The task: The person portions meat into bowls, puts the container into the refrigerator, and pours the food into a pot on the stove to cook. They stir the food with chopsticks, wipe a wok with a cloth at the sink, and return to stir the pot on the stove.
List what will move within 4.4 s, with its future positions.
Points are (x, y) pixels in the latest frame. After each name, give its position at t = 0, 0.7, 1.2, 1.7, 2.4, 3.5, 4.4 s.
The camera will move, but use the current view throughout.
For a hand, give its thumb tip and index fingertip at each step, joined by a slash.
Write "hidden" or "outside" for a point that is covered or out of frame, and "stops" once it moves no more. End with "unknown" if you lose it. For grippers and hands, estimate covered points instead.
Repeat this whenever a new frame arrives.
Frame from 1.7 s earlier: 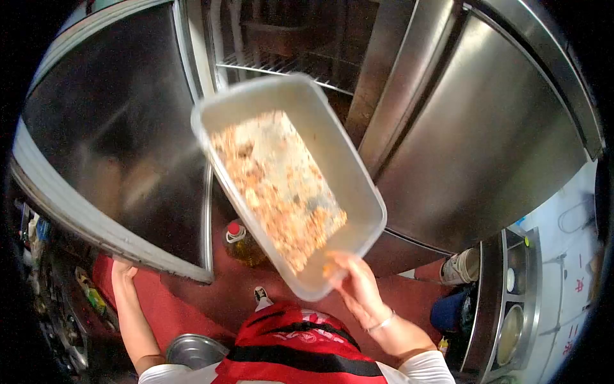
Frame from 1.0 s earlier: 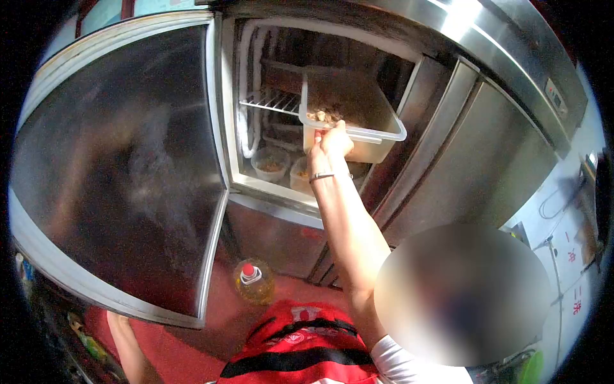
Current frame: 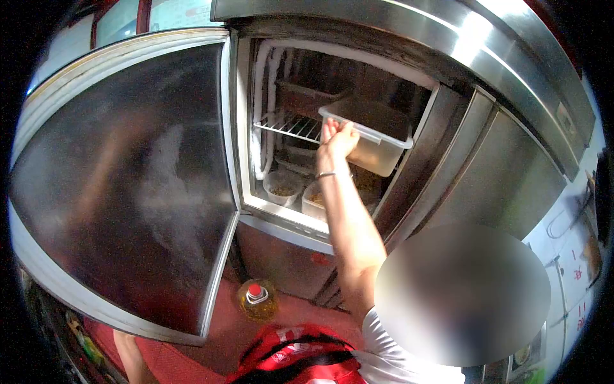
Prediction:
stainless steel refrigerator door: (129, 187) (303, 135) (333, 134) (333, 134) (333, 134) hidden hidden
clear plastic portion bowl: hidden (122, 160) (122, 160) (122, 160) (122, 160) (123, 154) (40, 210)
left hand: (123, 298)/(132, 295) (263, 315)/(272, 316) (275, 305)/(281, 305) (135, 328)/(130, 318) (75, 239)/(78, 236) (58, 184)/(61, 187) (31, 243)/(32, 244)
right hand: (351, 122)/(346, 124) (464, 172)/(450, 189) (450, 251)/(434, 256) (171, 257)/(163, 242) (113, 202)/(115, 198) (123, 158)/(122, 160) (46, 204)/(46, 211)

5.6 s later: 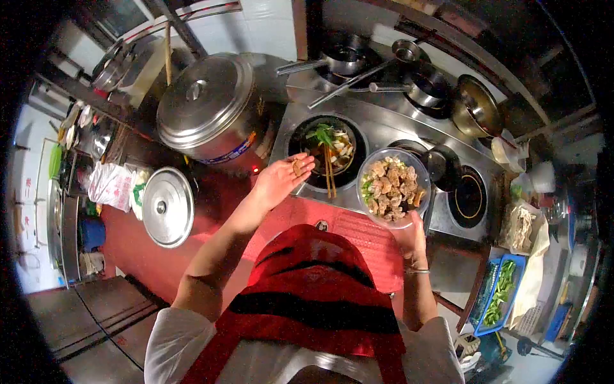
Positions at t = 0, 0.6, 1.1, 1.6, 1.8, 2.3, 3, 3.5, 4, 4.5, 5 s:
clear plastic portion bowl: (393, 187) (379, 157) (361, 133) (345, 127) (349, 126) (351, 134) (391, 159) (494, 238) (528, 217) (556, 176) (551, 174)
left hand: (290, 161)/(306, 155) (283, 169)/(282, 163) (245, 204)/(248, 201) (244, 200)/(247, 201) (241, 203)/(245, 197) (239, 210)/(231, 201) (320, 152)/(328, 150) (431, 239)/(430, 242) (421, 224)/(414, 219) (438, 226)/(429, 226) (455, 229)/(449, 227)
right hand: (415, 211)/(395, 203) (390, 166)/(396, 161) (356, 137)/(381, 125) (347, 138)/(369, 111) (345, 137)/(368, 107) (348, 143)/(363, 109) (412, 181)/(416, 171) (508, 265)/(498, 252) (545, 235)/(533, 223) (570, 182)/(562, 176) (516, 155)/(510, 159)

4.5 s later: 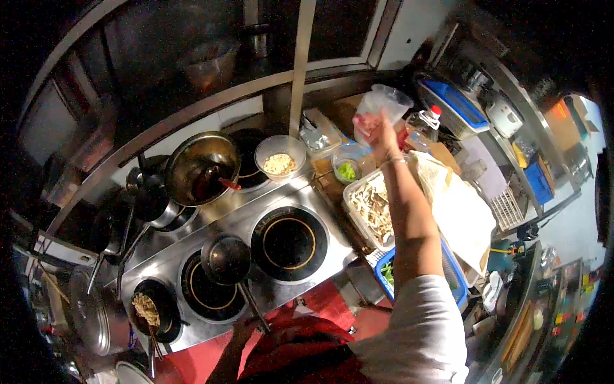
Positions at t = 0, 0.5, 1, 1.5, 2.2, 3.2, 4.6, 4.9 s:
clear plastic bowl of minced garlic: (280, 158) (278, 158) (303, 215) (342, 300) (219, 328) (138, 337) (156, 287) (146, 289)
left hand: (259, 320)/(255, 323) (277, 310)/(276, 308) (258, 313)/(259, 310) (277, 321)/(281, 318) (198, 353)/(196, 344) (175, 335)/(168, 321) (112, 316)/(113, 313) (121, 332)/(119, 326)
right hand: (382, 111)/(367, 117) (288, 169)/(291, 175) (313, 240)/(310, 235) (345, 316)/(355, 294) (251, 340)/(262, 311) (172, 335)/(171, 306) (181, 288)/(182, 286) (163, 332)/(150, 321)

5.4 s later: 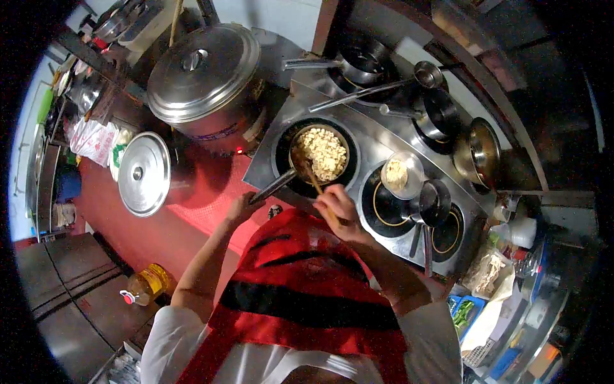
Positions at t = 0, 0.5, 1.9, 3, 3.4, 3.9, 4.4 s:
pair of wooden chopsticks: (319, 192) (324, 182) (357, 176) (368, 169) (370, 178) (363, 175) (361, 171)
right hand: (319, 204)/(323, 198) (322, 200)/(322, 192) (364, 172)/(364, 175) (389, 170)/(386, 172) (388, 178)/(383, 178) (377, 173)/(374, 175) (379, 172)/(376, 174)

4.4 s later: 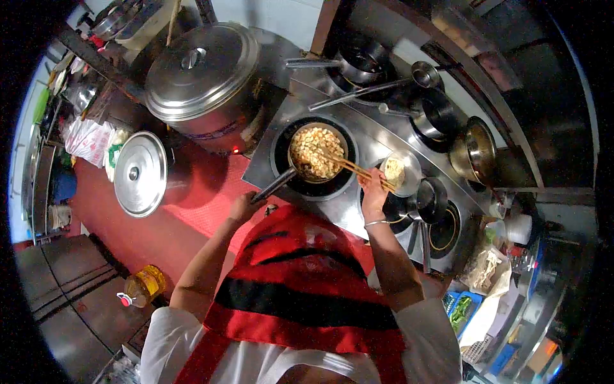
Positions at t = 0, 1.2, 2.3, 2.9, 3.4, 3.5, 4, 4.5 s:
pair of wooden chopsticks: (358, 170) (351, 173) (355, 164) (354, 168) (352, 160) (350, 160) (351, 179) (332, 170)
right hand: (375, 170)/(372, 172) (357, 171)/(358, 172) (361, 165)/(362, 165) (357, 166)/(358, 166) (359, 162)/(359, 162) (358, 161)/(357, 161) (363, 181)/(363, 181) (338, 194)/(337, 184)

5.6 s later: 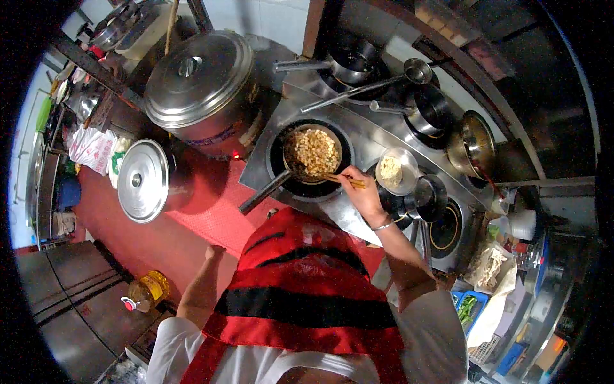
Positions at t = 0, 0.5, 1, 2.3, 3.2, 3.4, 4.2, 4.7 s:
clear plastic bowl of minced garlic: (396, 171) (396, 171) (396, 171) (402, 172) (352, 170) (359, 168) (358, 139) (362, 120)
pair of wooden chopsticks: (336, 179) (355, 174) (352, 178) (435, 126) stops
left hand: (227, 246)/(222, 245) (230, 243)/(226, 244) (224, 239)/(228, 237) (224, 236)/(221, 241) (318, 178)/(316, 158) (319, 175)/(322, 164) (344, 163)/(355, 150) (349, 148)/(361, 140)
right hand: (341, 177)/(345, 175) (357, 172)/(360, 173) (363, 176)/(362, 176) (391, 187)/(388, 189) (359, 206)/(372, 178) (372, 204)/(382, 174) (358, 179)/(388, 147) (356, 158)/(392, 130)

